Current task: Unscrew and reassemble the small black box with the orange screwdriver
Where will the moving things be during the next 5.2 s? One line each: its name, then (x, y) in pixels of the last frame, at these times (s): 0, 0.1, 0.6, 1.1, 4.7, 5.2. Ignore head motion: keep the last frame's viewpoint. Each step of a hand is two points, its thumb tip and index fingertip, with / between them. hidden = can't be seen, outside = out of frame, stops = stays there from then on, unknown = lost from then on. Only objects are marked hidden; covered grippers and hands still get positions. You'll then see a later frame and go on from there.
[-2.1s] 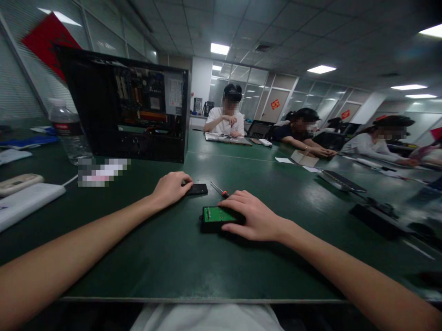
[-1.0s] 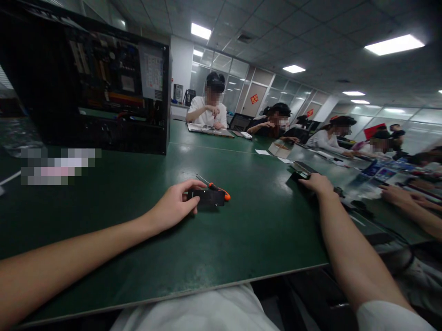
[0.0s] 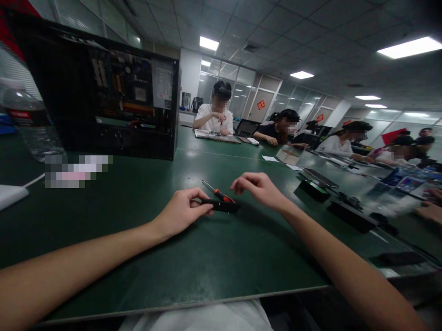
flat black box lid: (220, 205) (219, 206) (238, 185) (315, 183) (327, 185) (316, 182)
left hand: (214, 207)/(210, 206) (214, 208)/(210, 206) (211, 206)/(213, 204) (211, 211)/(216, 209) (213, 218)/(219, 224) (213, 222)/(219, 227)
right hand: (236, 181)/(232, 189) (222, 201)/(224, 208) (247, 189)/(242, 189) (319, 184)/(321, 186) (339, 189)/(340, 190) (326, 191)/(326, 192)

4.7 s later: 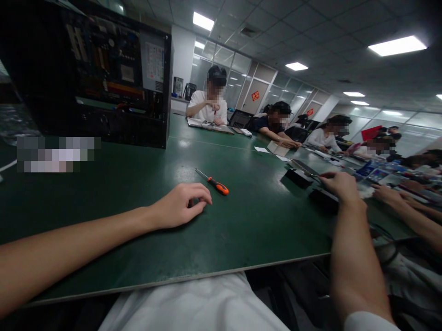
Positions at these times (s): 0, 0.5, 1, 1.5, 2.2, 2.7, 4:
flat black box lid: (311, 174) (302, 170) (302, 174) stops
small black box with green circuit board: (324, 200) (324, 200) (325, 197) (285, 183) (209, 206) (208, 205) (210, 198)
left hand: (206, 203)/(212, 208) (206, 206)/(211, 211) (207, 206)/(212, 211) (209, 201)/(212, 185) (209, 209)/(213, 199) (208, 209)/(212, 194) (217, 217)/(208, 178)
right hand: (321, 178)/(322, 179) (309, 180)/(309, 180) (325, 198)/(334, 201) (290, 189)/(290, 182) (220, 202)/(217, 201) (218, 205)/(213, 200) (216, 189)/(219, 179)

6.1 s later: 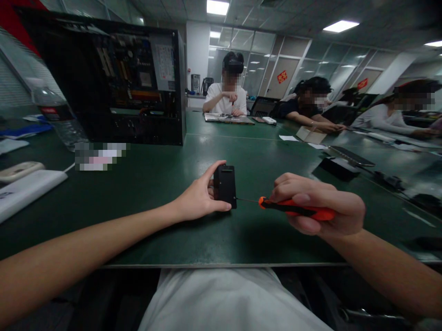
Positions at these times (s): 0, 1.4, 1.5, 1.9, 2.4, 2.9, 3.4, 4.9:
orange and black screwdriver: (285, 207) (266, 195) (264, 195) (268, 181) (269, 183) (266, 185) (252, 181) (251, 186)
right hand: (298, 227)/(287, 216) (269, 207)/(292, 188) (262, 205)/(294, 184) (260, 190)/(303, 174) (260, 192)/(303, 181) (263, 193)/(286, 189) (257, 191)/(292, 170) (255, 195)/(262, 186)

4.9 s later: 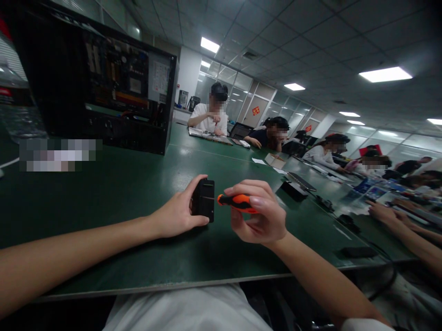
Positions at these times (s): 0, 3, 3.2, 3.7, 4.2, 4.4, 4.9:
orange and black screwdriver: (232, 201) (243, 210) (241, 211) (247, 195) (233, 179) (224, 186) (225, 185)
left hand: (209, 220)/(208, 177) (116, 149)/(90, 135) (156, 162)/(153, 147) (205, 210)/(208, 196) (205, 212)/(205, 198) (206, 210)/(206, 197) (206, 208)/(208, 194)
right hand: (233, 210)/(241, 201) (239, 216)/(259, 204) (238, 216)/(257, 206) (242, 202)/(256, 189) (229, 175)/(234, 168) (223, 179)/(226, 173) (221, 180)/(224, 176)

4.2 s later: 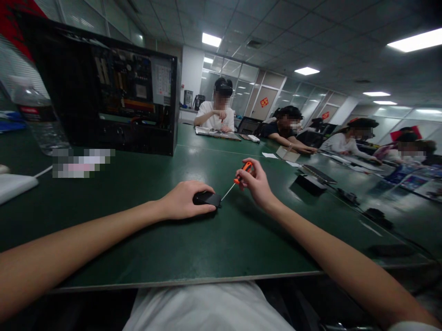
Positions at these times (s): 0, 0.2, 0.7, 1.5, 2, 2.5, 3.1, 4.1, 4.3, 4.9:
small black box with green circuit board: (207, 201) (206, 201) (210, 200) (204, 192) (204, 191) (203, 193) (205, 198) (205, 199) (206, 198) (202, 201)
flat black box lid: (209, 198) (208, 197) (211, 196) (203, 186) (203, 186) (202, 188) (203, 191) (205, 192) (206, 191) (188, 184)
orange and black screwdriver: (241, 176) (233, 183) (233, 182) (225, 191) (226, 186) (229, 181) (223, 186) (224, 190) (224, 189) (223, 186)
left hand: (214, 209)/(214, 196) (215, 208)/(215, 195) (216, 205)/(217, 192) (210, 196)/(212, 184) (208, 195)/(211, 184) (208, 198)/(207, 186) (209, 202)/(208, 191) (209, 203)/(209, 190) (210, 201)/(210, 191) (189, 178)/(187, 180)
right hand: (237, 172)/(242, 164) (231, 176)/(234, 170) (229, 177)/(233, 173) (226, 188)/(228, 197) (229, 188)/(230, 185) (232, 185)/(227, 182) (227, 190)/(220, 186) (222, 195)/(215, 190) (222, 196)/(216, 191) (227, 190)/(223, 186)

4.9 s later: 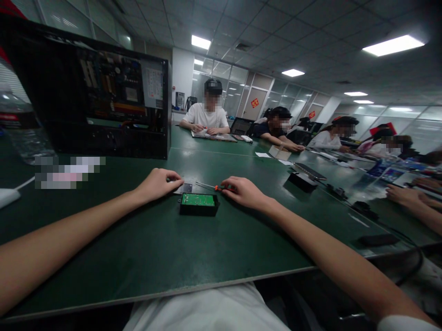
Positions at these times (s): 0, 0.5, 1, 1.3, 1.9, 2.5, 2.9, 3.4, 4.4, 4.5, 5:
small black box with green circuit board: (199, 204) (198, 204) (212, 198) (263, 171) (342, 200) stops
flat black box lid: (185, 188) (188, 188) (188, 195) (196, 197) (202, 198) (209, 199) (290, 170) (342, 196) stops
orange and black screwdriver: (220, 188) (219, 193) (219, 199) (218, 203) stops
left hand: (185, 182)/(183, 184) (188, 183)/(189, 184) (197, 185)/(196, 185) (198, 193)/(199, 189) (202, 196)/(203, 191) (208, 201)/(204, 201) (210, 204)/(210, 201) (208, 205)/(211, 207) (208, 208)/(212, 210) stops
right hand: (223, 192)/(220, 188) (203, 217)/(196, 192) (217, 205)/(210, 186) (266, 179)/(264, 165) (341, 204)/(344, 203) (212, 195)/(214, 202) (293, 181)/(288, 176) (345, 199)/(346, 200) (342, 197)/(341, 198) stops

